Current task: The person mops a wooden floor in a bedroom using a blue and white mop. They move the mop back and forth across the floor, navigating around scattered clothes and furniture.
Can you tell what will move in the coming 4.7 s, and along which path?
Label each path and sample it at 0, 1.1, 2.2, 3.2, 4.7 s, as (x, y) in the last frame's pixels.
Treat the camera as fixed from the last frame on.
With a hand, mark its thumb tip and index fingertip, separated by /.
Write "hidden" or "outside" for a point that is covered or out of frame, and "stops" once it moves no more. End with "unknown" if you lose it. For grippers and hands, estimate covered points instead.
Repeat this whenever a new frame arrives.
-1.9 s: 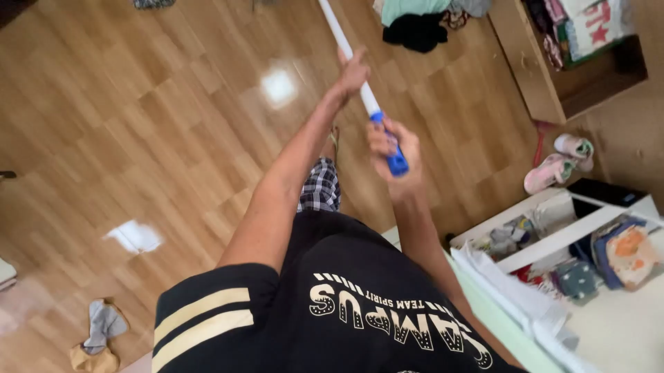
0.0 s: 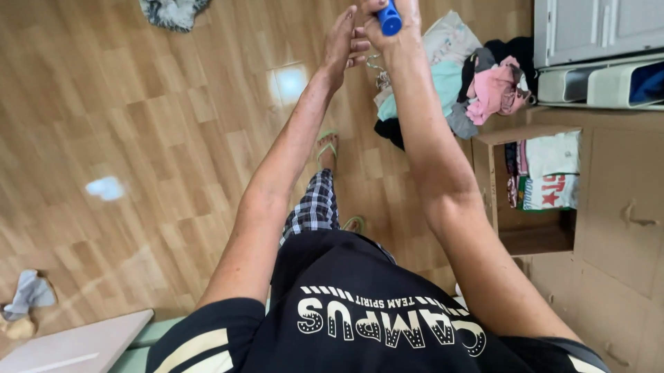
blue and white mop: hidden (446, 133) (482, 188) (457, 37) (413, 183)
left hand: (351, 7)/(362, 11) (450, 139)/(443, 131) (497, 220)/(465, 191) (478, 52)/(449, 51) (438, 271)/(428, 253)

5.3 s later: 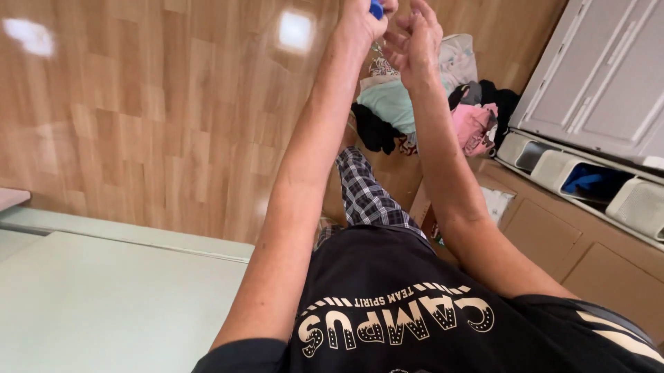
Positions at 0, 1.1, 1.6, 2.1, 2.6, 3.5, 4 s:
blue and white mop: (376, 8) (344, 153) (349, 164) (320, 249) (361, 201) (307, 242) (289, 292)
left hand: outside (310, 273)/(306, 246) (327, 261)/(324, 233) outside/(288, 339) (342, 289)/(340, 261) outside/(288, 346) outside
right hand: (416, 17)/(412, 1) (340, 144)/(353, 131) (359, 127)/(366, 107) (326, 230)/(337, 209) (369, 168)/(366, 155) (317, 225)/(309, 208) (294, 273)/(302, 254)

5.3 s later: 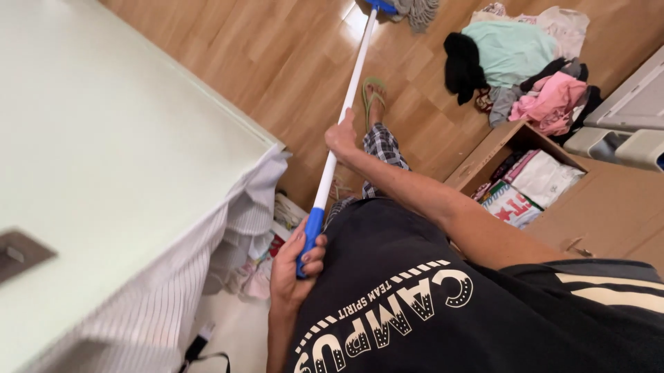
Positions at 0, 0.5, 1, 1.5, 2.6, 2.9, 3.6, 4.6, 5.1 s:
blue and white mop: (347, 109) outside outside outside outside outside outside outside outside
left hand: (306, 236)/(312, 215) (372, 41)/(371, 34) outside outside outside unknown
right hand: (336, 125)/(350, 108) outside outside outside outside outside outside outside outside

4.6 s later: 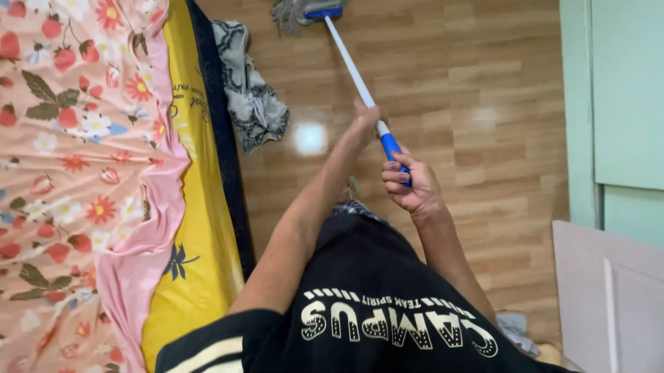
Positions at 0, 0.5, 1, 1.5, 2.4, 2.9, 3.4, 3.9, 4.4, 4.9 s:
blue and white mop: (358, 81) (361, 18) outside outside outside outside outside outside outside outside
left hand: (393, 118)/(364, 103) (392, 53)/(367, 44) outside outside (364, 36)/(348, 10) outside outside outside (368, 21)/(362, 2) outside
right hand: (393, 155)/(392, 147) (404, 71)/(400, 57) outside outside (371, 15)/(374, 17) outside outside outside outside outside

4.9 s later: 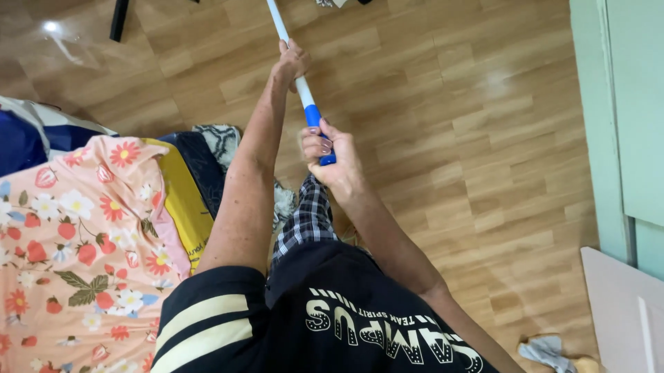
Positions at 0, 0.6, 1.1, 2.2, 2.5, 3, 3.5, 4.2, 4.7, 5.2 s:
blue and white mop: (287, 47) (294, 99) (270, 12) (329, 128) (327, 143) (276, 33) outside (317, 165) (303, 107) (300, 97)
left hand: (297, 84)/(303, 58) (300, 131)/(310, 116) (285, 41)/(287, 45) (351, 137)/(340, 123) (352, 146)/(335, 129) (299, 47)/(298, 37) (276, 3)/(277, 1) (344, 162)/(324, 136) (330, 114)/(313, 89) (272, 78)/(301, 56)
right hand: (319, 124)/(320, 130) (323, 191)/(307, 185) (277, 77)/(267, 76) (379, 220)/(362, 220) (382, 234)/(363, 242) (310, 91)/(290, 99) (286, 24)/(285, 24) (358, 260)/(344, 258) (340, 175)/(322, 180) (338, 163)/(334, 148)

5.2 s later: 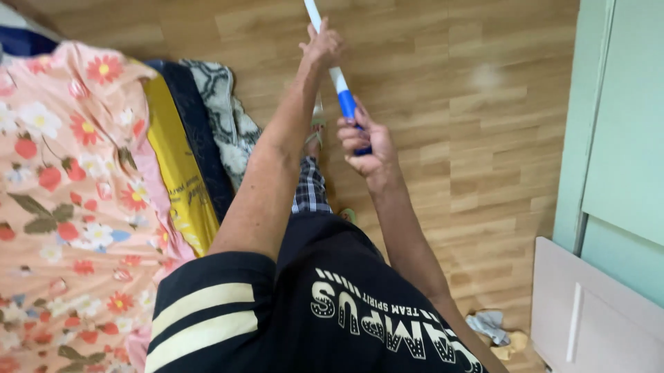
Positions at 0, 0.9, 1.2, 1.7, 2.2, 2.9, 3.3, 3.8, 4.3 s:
blue and white mop: (321, 33) (372, 197) (361, 143) (349, 171) (402, 225) (315, 91) (296, 50) (361, 136) (379, 141)
left hand: (288, 8)/outside (411, 202)/(411, 193) (349, 145)/(366, 120) (367, 178)/(368, 163) (427, 227)/(423, 226) (346, 96)/(343, 84) (279, 70)/(267, 41) (415, 142)/(406, 150) (441, 134)/(432, 142)
right hand: (356, 112)/(353, 95) (437, 299)/(437, 301) (402, 205)/(403, 212) (400, 250)/(399, 250) (494, 309)/(484, 302) (405, 145)/(397, 146) (301, 51)/(303, 52) (444, 192)/(432, 182) (485, 186)/(466, 175)

